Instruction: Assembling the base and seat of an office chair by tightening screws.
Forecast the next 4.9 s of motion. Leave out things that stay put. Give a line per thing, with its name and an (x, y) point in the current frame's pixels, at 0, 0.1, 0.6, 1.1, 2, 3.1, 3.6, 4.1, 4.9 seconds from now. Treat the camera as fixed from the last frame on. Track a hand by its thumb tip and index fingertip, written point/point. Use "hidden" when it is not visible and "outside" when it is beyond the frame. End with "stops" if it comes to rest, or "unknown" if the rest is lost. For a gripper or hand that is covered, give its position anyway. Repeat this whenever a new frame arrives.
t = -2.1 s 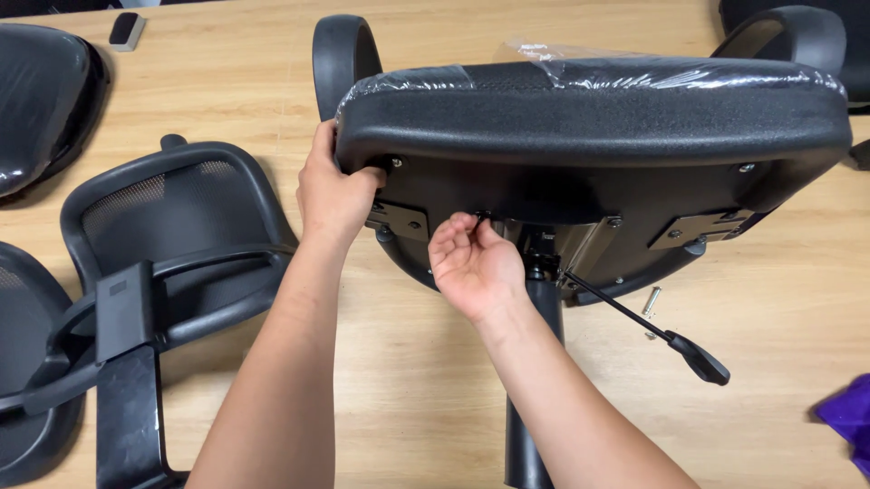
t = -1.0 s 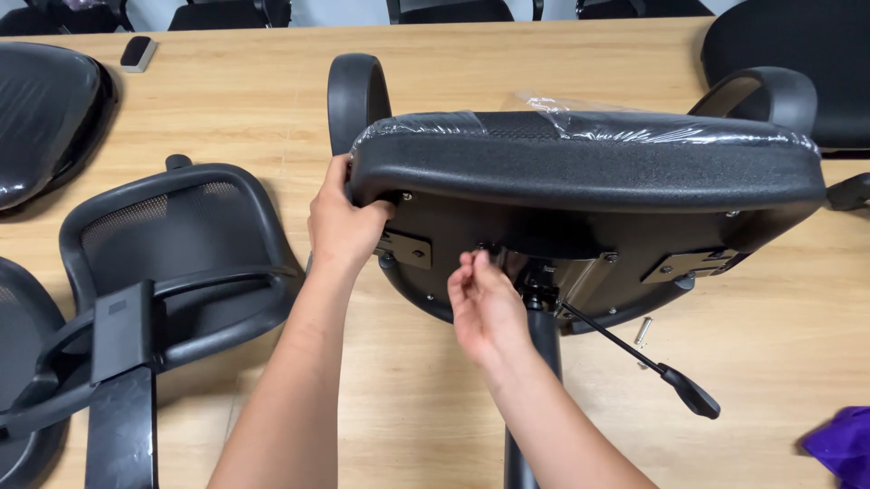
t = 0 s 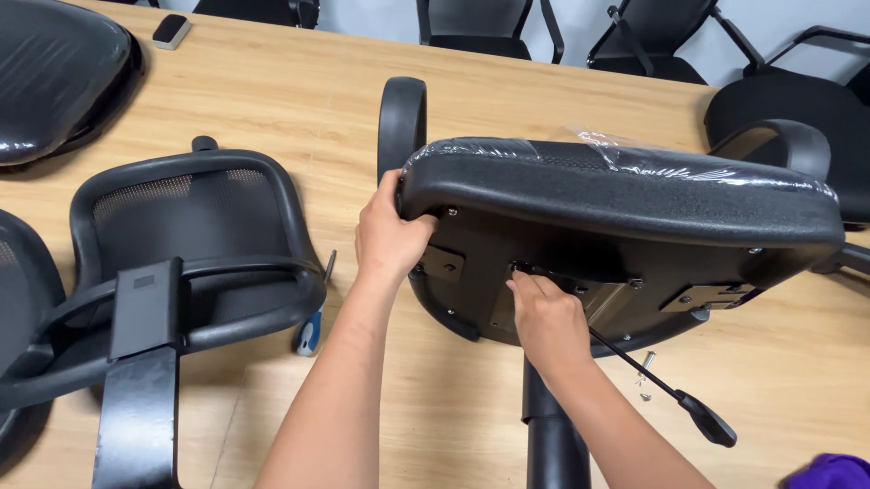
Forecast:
black office chair seat with armrests and column: (609, 244) (607, 245) (608, 247) (619, 249) (627, 249) (622, 253) (641, 243) (615, 253) (601, 264)
small hex key: (514, 270) (511, 271) (510, 274) (515, 274) (510, 295) (552, 293) (559, 305) (513, 319) (508, 333)
left hand: (430, 222)/(409, 175) (428, 223)/(405, 178) (428, 225)/(403, 182) (429, 226)/(408, 187) (440, 241)/(412, 203) (465, 296)/(438, 292) (546, 213)/(505, 139) (480, 238)/(450, 175) (432, 267)/(408, 214)
right hand: (511, 284)/(517, 276) (507, 283)/(513, 276) (505, 278)/(507, 274) (517, 280)/(502, 280) (519, 296)/(504, 304) (562, 297)/(542, 305) (574, 303)/(559, 305) (524, 316)/(526, 322) (518, 336)/(504, 320)

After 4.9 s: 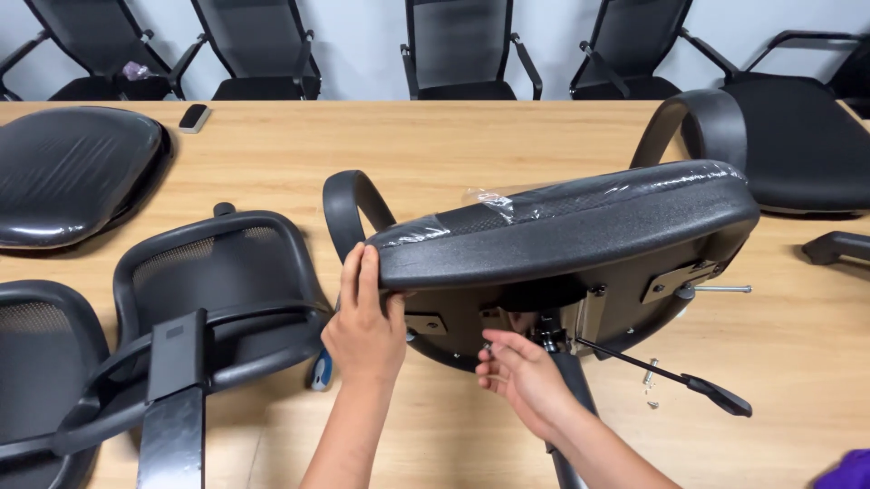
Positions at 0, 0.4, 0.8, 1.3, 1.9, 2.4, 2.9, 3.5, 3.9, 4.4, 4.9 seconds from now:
black office chair seat with armrests and column: (555, 272) (552, 273) (557, 268) (579, 268) (553, 272) (552, 270) (562, 272) (558, 272) stops
small hex key: (487, 346) (490, 332) (488, 320) (484, 352) hidden hidden hidden (483, 321) (490, 314) (486, 311) (482, 317)
left hand: (398, 292)/(367, 248) (404, 294)/(368, 252) (426, 278)/(395, 234) (460, 265)/(423, 210) (401, 289)/(374, 250) (399, 282)/(376, 237) (402, 283)/(378, 242) stops
right hand: (495, 348)/(483, 335) (498, 335)/(490, 332) (491, 329)/(495, 322) (481, 355)/(484, 349) (495, 346)/(503, 338) (511, 295)/(519, 283) (526, 291)/(534, 279) (486, 326)/(477, 327) (485, 314)/(478, 318) (487, 312)/(477, 324) (480, 317)/(475, 326)

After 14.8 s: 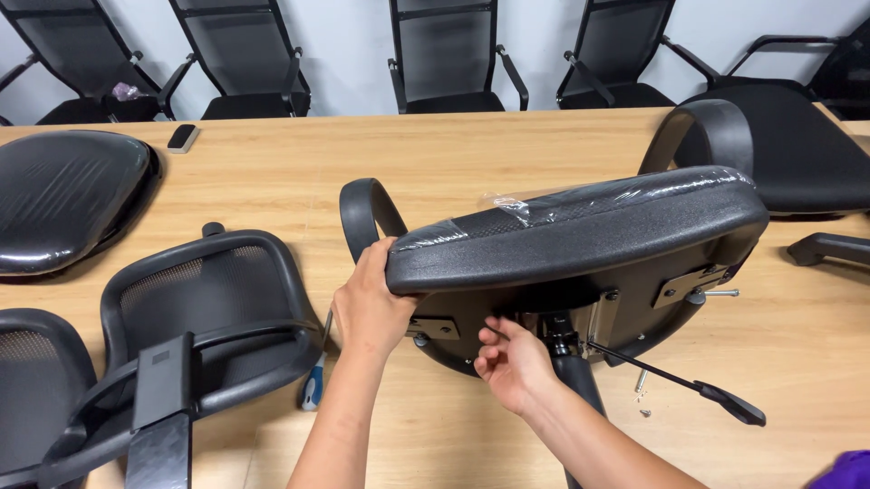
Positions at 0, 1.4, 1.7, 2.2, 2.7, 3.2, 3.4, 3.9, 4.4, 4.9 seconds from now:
black office chair seat with armrests and column: (570, 276) (590, 271) (588, 271) (595, 266) (594, 264) (607, 248) (617, 251) (610, 252) (625, 257) (628, 260)
small hex key: (498, 330) hidden hidden (493, 368) (510, 355) (511, 357) (513, 358) (507, 355) (511, 345) (518, 353)
left hand: (431, 285)/(395, 240) (466, 269)/(419, 212) (489, 356)/(486, 347) (493, 367)/(493, 370) (503, 357)/(502, 355) (508, 355)/(508, 354) (508, 355)/(510, 355) (511, 357)/(505, 353) (508, 344)/(508, 344) (517, 355)/(515, 350)
right hand: (502, 319)/(493, 325) (556, 347)/(555, 359) (561, 348)/(571, 357) (576, 332)/(593, 338) (574, 335)/(596, 333) (571, 256)/(581, 242) (537, 260)/(550, 167) (556, 250)/(542, 175) (616, 246)/(610, 172) (604, 246)/(592, 179)

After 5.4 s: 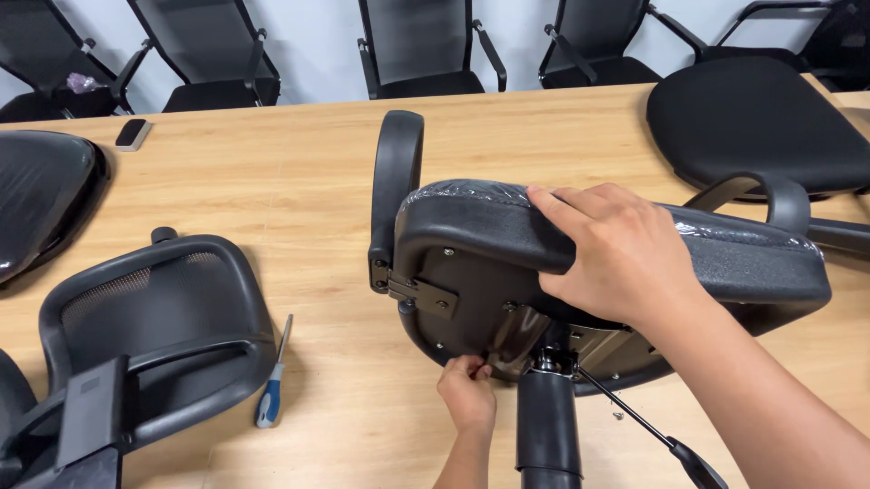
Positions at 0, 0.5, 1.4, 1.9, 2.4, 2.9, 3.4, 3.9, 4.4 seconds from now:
black office chair seat with armrests and column: (589, 285) (589, 286) (585, 288) (588, 290) (576, 290) (580, 294) (597, 310) (590, 305) (595, 322)
small hex key: (483, 364) (488, 363) (481, 383) hidden hidden hidden hidden hidden hidden
left hand: (483, 367)/(480, 363) (491, 364)/(486, 366) (463, 380)/(474, 377) (515, 382)/(532, 399) (524, 372)/(568, 388) (528, 374)/(565, 388) (530, 384)/(575, 397) (522, 377)/(559, 392) (496, 403)/(500, 387)
right hand: (554, 270)/(536, 191) (550, 272)/(533, 191) (548, 273)/(529, 190) (539, 274)/(519, 189) (530, 298)/(487, 202) (548, 303)/(508, 207) (578, 313)/(530, 220) (551, 303)/(494, 221) (554, 305)/(494, 215)

